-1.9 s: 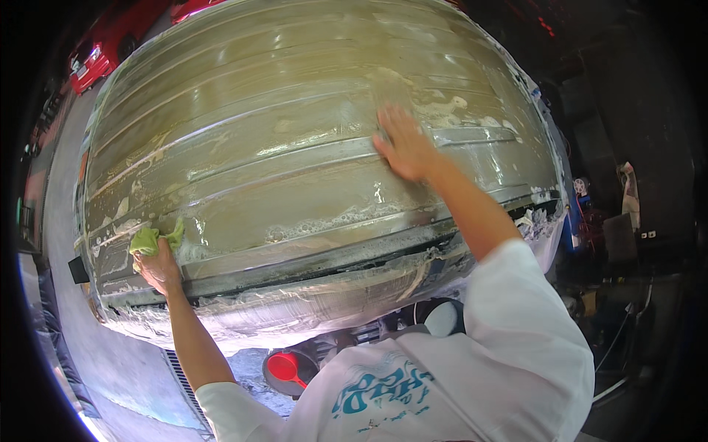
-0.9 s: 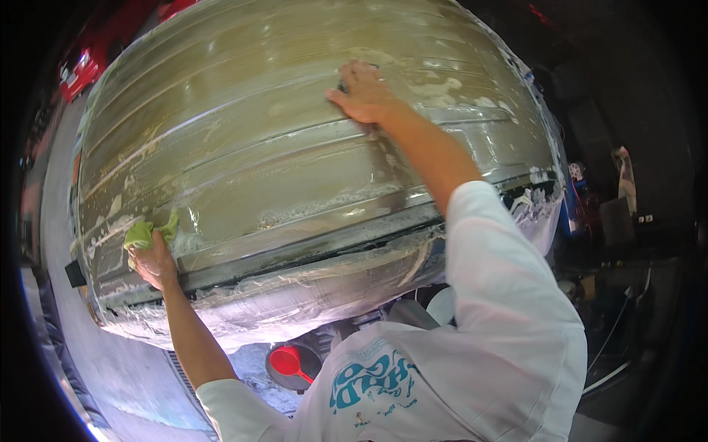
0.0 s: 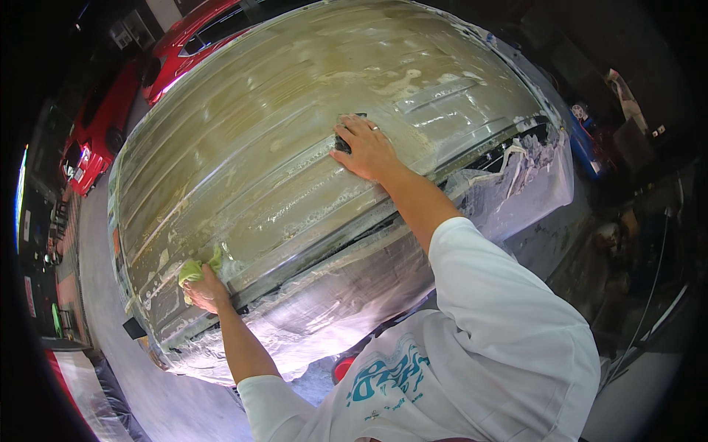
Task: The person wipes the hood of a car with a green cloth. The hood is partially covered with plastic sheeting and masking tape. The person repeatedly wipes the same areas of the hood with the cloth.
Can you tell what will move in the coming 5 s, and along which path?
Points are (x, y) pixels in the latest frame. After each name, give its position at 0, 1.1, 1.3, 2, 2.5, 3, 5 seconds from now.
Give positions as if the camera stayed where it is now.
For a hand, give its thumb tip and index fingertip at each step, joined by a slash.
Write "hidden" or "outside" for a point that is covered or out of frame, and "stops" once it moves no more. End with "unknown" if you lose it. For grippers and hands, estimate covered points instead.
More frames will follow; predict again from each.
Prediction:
green cloth: (194, 272) (192, 264) (216, 241) (330, 112) (280, 198) (279, 202) (271, 209)
small dark sanding pad: (345, 139) (343, 138) (341, 142) (348, 124) (421, 90) hidden (479, 93)
left hand: (204, 265)/(187, 279) (204, 257)/(176, 263) (227, 234)/(204, 238) (344, 112)/(319, 104) (288, 194)/(256, 196) (284, 203)/(253, 202) (274, 208)/(243, 208)
right hand: (334, 152)/(339, 126) (332, 152)/(337, 125) (332, 155)/(336, 127) (327, 159)/(328, 141) (413, 94)/(420, 83) (425, 101)/(421, 91) (459, 104)/(466, 95)

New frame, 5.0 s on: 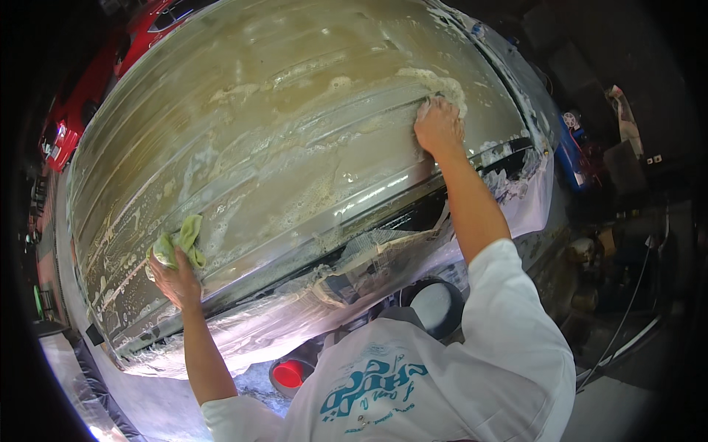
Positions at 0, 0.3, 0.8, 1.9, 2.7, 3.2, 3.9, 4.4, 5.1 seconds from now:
green cloth: (175, 246) (174, 247) (180, 242) (185, 246) (182, 247) (184, 243) (189, 238) (184, 250) (183, 246)
small dark sanding pad: (431, 103) (419, 96) hidden hidden hidden (173, 104) hidden hidden hidden
left hand: (175, 248)/(151, 246) (174, 249)/(149, 250) (180, 246)/(154, 245) (191, 250)/(161, 246) (188, 252)/(158, 244) (189, 252)/(159, 243) (196, 245)/(163, 237) (188, 255)/(159, 248) (185, 251)/(156, 245)
right hand: (399, 116)/(415, 102) (409, 106)/(424, 100) (395, 70)/(411, 61) (311, 39)/(324, 26) (209, 85)/(213, 74) (175, 111)/(180, 95) (282, 48)/(287, 37) (323, 45)/(330, 39) (305, 72)/(304, 60)

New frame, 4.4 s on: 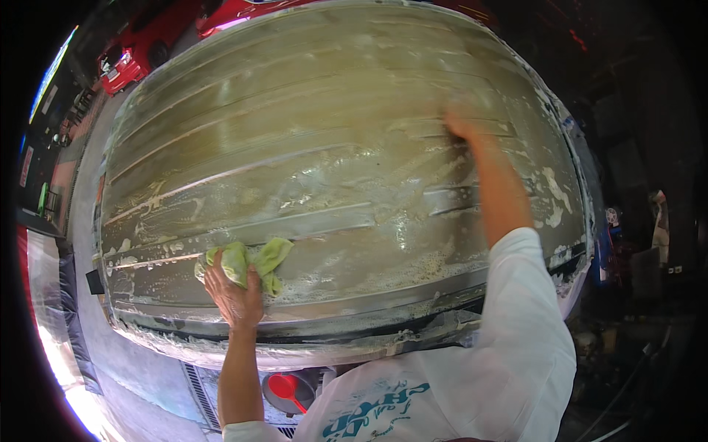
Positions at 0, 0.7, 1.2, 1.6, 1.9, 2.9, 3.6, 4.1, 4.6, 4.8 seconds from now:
green cloth: (246, 262) (246, 257) (244, 257) (243, 263) (239, 257) (243, 257) (233, 271) (235, 268) (232, 274) (241, 263)
small dark sanding pad: hidden hidden hidden (485, 117) (404, 117) (369, 101) (363, 89) hidden hidden hidden
left hand: (249, 269)/(216, 249) (247, 264)/(214, 245) (245, 262)/(215, 243) (241, 267)/(210, 249) (237, 265)/(205, 246) (245, 267)/(212, 244) (236, 278)/(202, 260) (234, 276)/(204, 255) (229, 284)/(197, 265) (235, 268)/(203, 246)
right hand: (445, 105)/(449, 99) (428, 130)/(427, 115) (411, 129)/(410, 118) (479, 123)/(479, 112) (406, 125)/(401, 117) (352, 114)/(356, 103) (360, 91)/(363, 82) (385, 89)/(387, 81) (439, 82)/(445, 78) (444, 89)/(456, 85)

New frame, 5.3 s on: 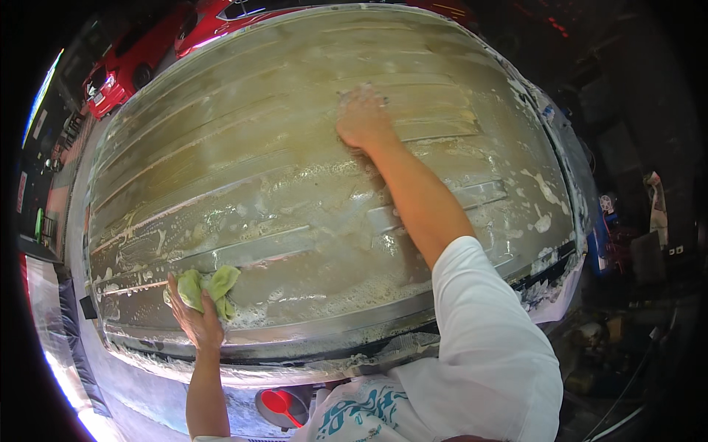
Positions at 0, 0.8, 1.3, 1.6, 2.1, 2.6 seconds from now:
small dark sanding pad: (360, 98) (454, 96) (443, 112) (446, 118) (457, 113) (405, 130)
right hand: (345, 104)/(354, 87) (432, 106)/(436, 97) (439, 116)/(442, 114) (446, 129)/(442, 114) (445, 113)/(447, 105) (394, 138)/(400, 122)

